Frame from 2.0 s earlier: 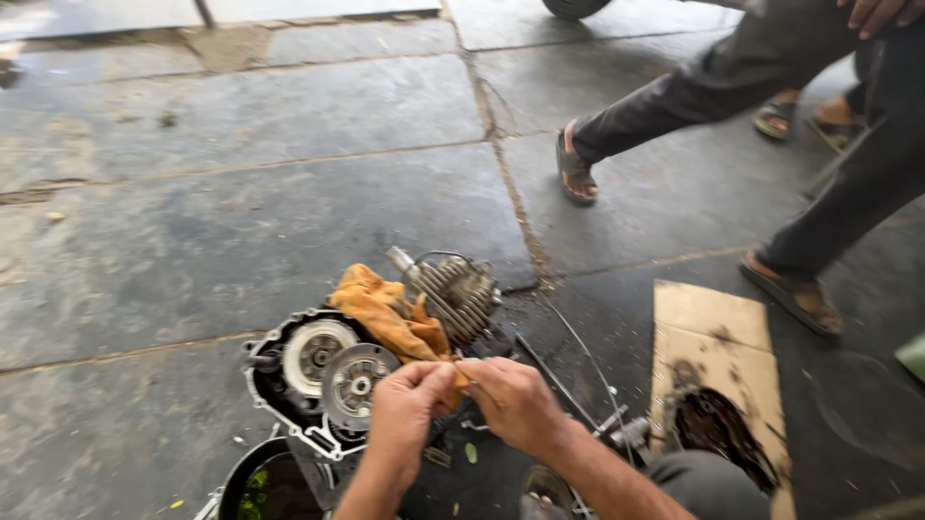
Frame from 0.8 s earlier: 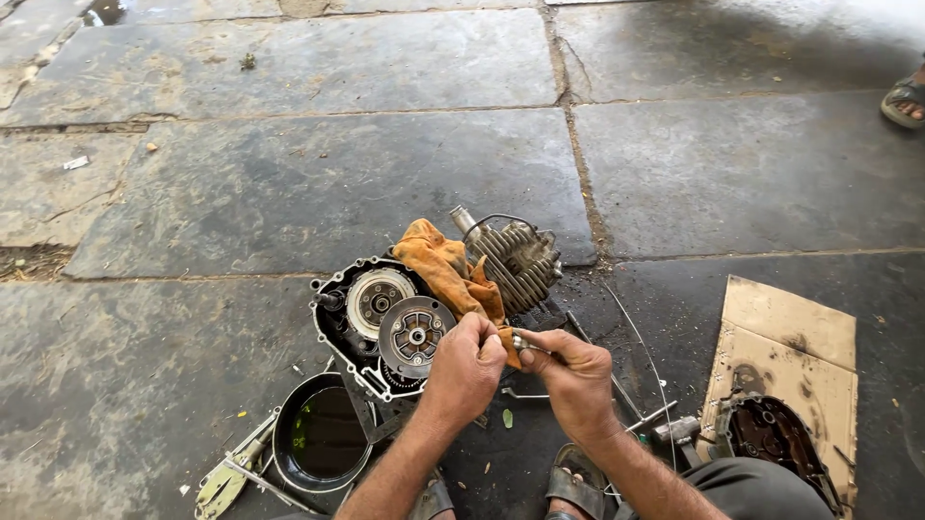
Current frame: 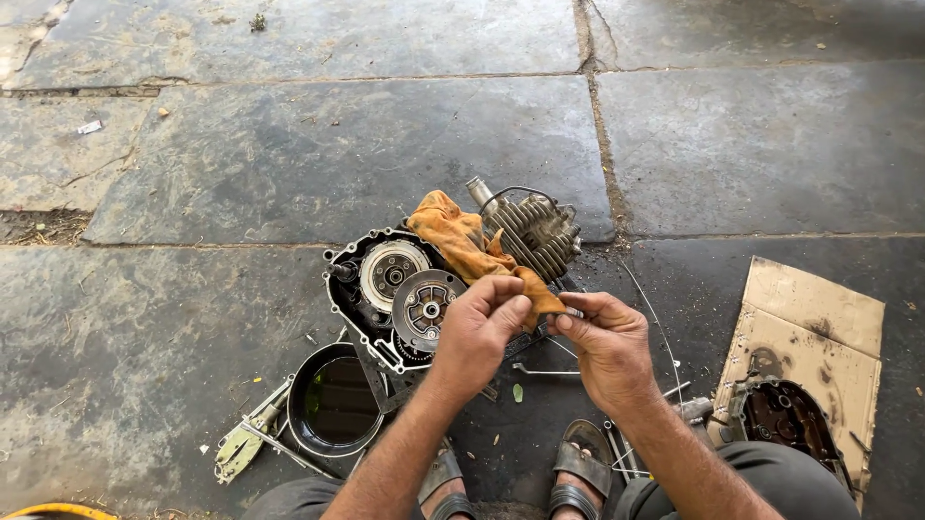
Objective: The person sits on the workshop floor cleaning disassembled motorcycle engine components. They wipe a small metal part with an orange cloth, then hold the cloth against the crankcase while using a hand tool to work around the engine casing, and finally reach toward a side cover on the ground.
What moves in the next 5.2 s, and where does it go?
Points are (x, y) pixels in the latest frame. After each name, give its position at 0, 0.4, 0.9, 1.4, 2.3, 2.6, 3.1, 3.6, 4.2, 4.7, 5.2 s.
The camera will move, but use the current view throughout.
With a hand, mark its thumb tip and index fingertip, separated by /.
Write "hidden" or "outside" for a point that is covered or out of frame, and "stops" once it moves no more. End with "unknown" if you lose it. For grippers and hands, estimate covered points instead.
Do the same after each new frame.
orange cloth: (468, 250) (469, 243) (465, 240) (465, 238) (470, 242) (474, 235) (478, 231) (484, 233) (487, 242) (496, 236) (484, 240)
spark plug: (556, 312) (558, 303) (548, 306) (538, 304) (549, 297) (548, 306) (544, 299) (530, 306) (553, 316) (547, 306) (548, 302)
left hand: (522, 300)/(529, 293) (491, 275)/(510, 276) (536, 308)/(540, 297) (530, 306)/(529, 292) (528, 299)/(537, 287) (539, 301)/(540, 295) (533, 289)/(524, 286) (521, 297)/(519, 284) (543, 320)/(548, 309) (543, 308)/(543, 300) (526, 299)/(532, 290)
right hand: (566, 318)/(565, 299) (565, 320)/(571, 298) (555, 317)/(551, 299) (556, 308)/(545, 300) (564, 307)/(562, 298) (567, 311)/(559, 303) (871, 322)/(848, 306) (544, 315)/(531, 311) (562, 305)/(553, 324) (553, 312)/(548, 319) (554, 316)/(554, 313)

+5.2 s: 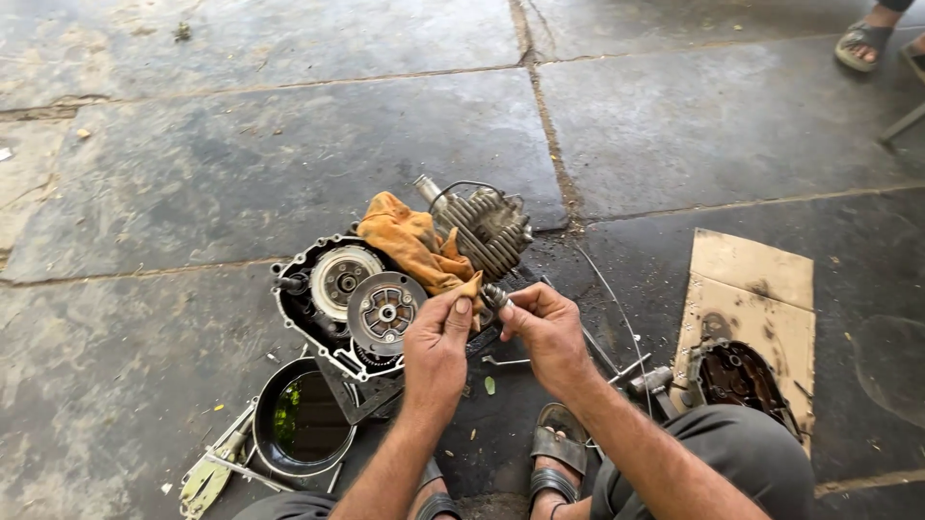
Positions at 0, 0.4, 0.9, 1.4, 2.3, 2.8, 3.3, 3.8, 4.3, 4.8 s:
orange cloth: (415, 247) (410, 252) (394, 276) (406, 254) (409, 206) (393, 248) (390, 264) stops
spark plug: (496, 299) (487, 313) (538, 226) (505, 216) (473, 226) (474, 236) (463, 248) stops
left hand: (468, 301)/(474, 290) (478, 313)/(471, 313) (333, 284)/(356, 285) (407, 290)/(404, 296) (472, 227)/(463, 223) (397, 261)/(375, 238) (381, 283)/(355, 267) (381, 283)/(356, 269) (387, 279)/(362, 265) (387, 280)/(364, 264)
right hand: (503, 312)/(503, 309) (505, 311)/(495, 303) (566, 220)/(557, 216) (519, 211)/(511, 204) (492, 224)/(481, 221) (489, 232)/(481, 228) (470, 245)/(466, 241) (467, 245)/(463, 240) (467, 241)/(461, 239) (470, 243)/(470, 241)

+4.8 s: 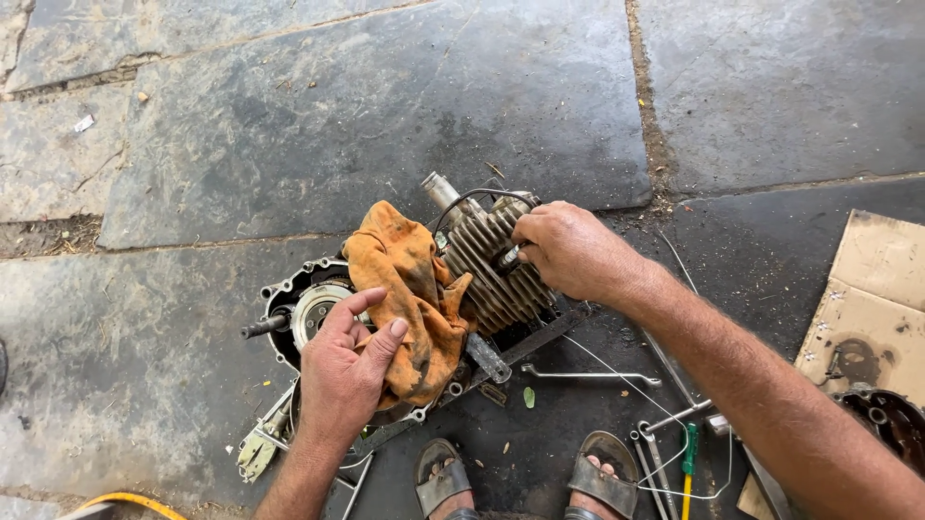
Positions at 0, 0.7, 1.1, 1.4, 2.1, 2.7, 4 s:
orange cloth: (409, 299) (408, 299) (390, 255) (390, 255) (390, 255) (390, 255) (437, 304)
left hand: (402, 325)/(381, 295) (415, 325)/(389, 291) (507, 278)/(495, 259) (518, 275)/(508, 253) (520, 260)/(508, 255) (513, 256)/(506, 250) (423, 233)/(407, 220)

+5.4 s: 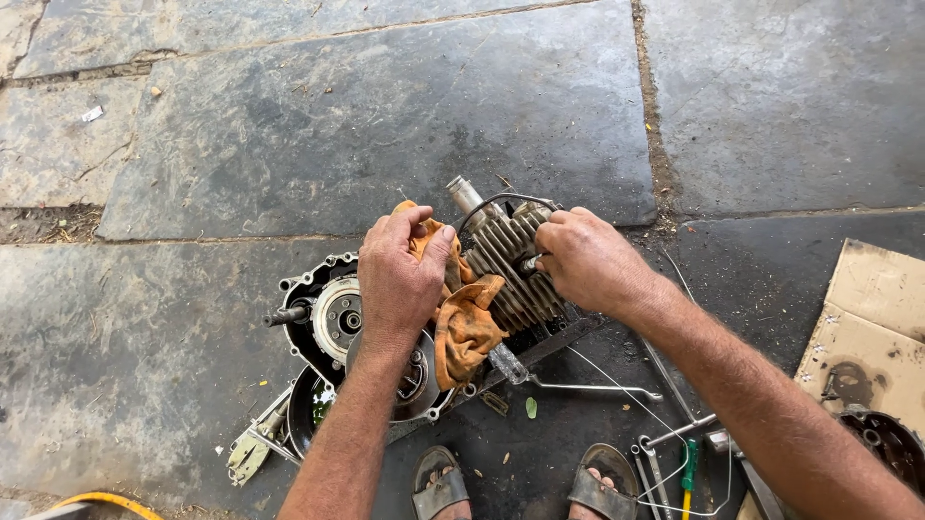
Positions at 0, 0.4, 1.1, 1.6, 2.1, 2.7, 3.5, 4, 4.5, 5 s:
right hand: (536, 266)/(546, 260) (527, 258)/(553, 263) (544, 258)/(542, 252) (530, 250)/(556, 262) (547, 263)/(543, 252) (543, 260)/(541, 251) (526, 250)/(555, 266) (547, 270)/(547, 251) (546, 253)/(541, 248) (540, 256)/(549, 253)

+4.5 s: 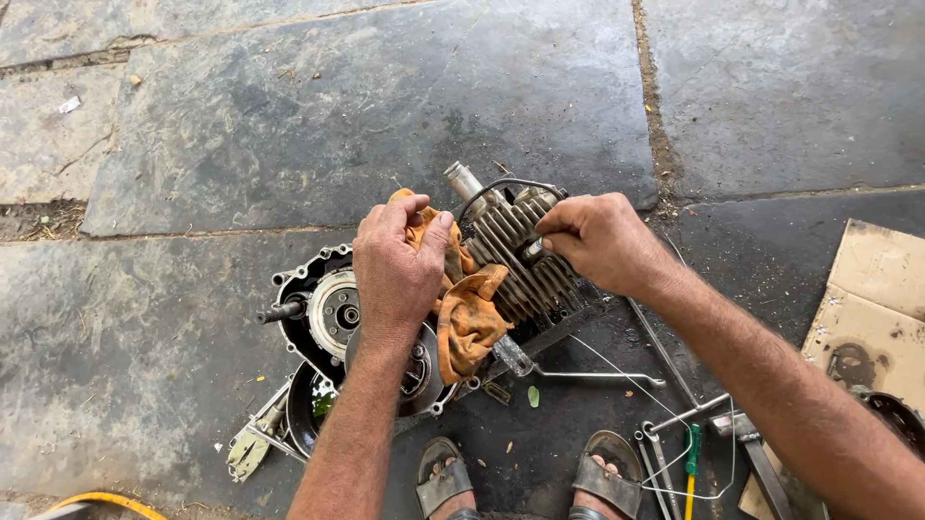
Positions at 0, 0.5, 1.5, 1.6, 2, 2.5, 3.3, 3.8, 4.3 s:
right hand: (545, 240)/(540, 235) (539, 244)/(548, 240) (540, 252)/(538, 243) (538, 253)/(541, 243) (525, 244)/(557, 251) (538, 256)/(541, 243) (536, 254)/(540, 238) (534, 252)/(539, 238) (528, 250)/(562, 244)

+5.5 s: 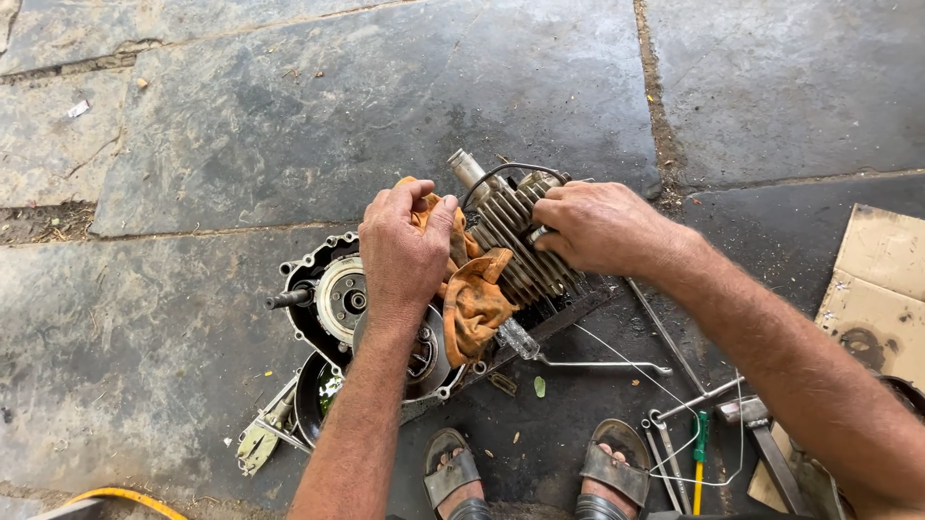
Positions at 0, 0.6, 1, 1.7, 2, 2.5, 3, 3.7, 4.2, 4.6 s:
right hand: (534, 250)/(544, 230) (535, 238)/(561, 228) (537, 239)/(563, 229) (533, 239)/(562, 230) (536, 234)/(564, 228) (534, 244)/(555, 218) (535, 236)/(548, 227) (535, 232)/(558, 221) (542, 224)/(566, 222) (548, 228)/(567, 225)

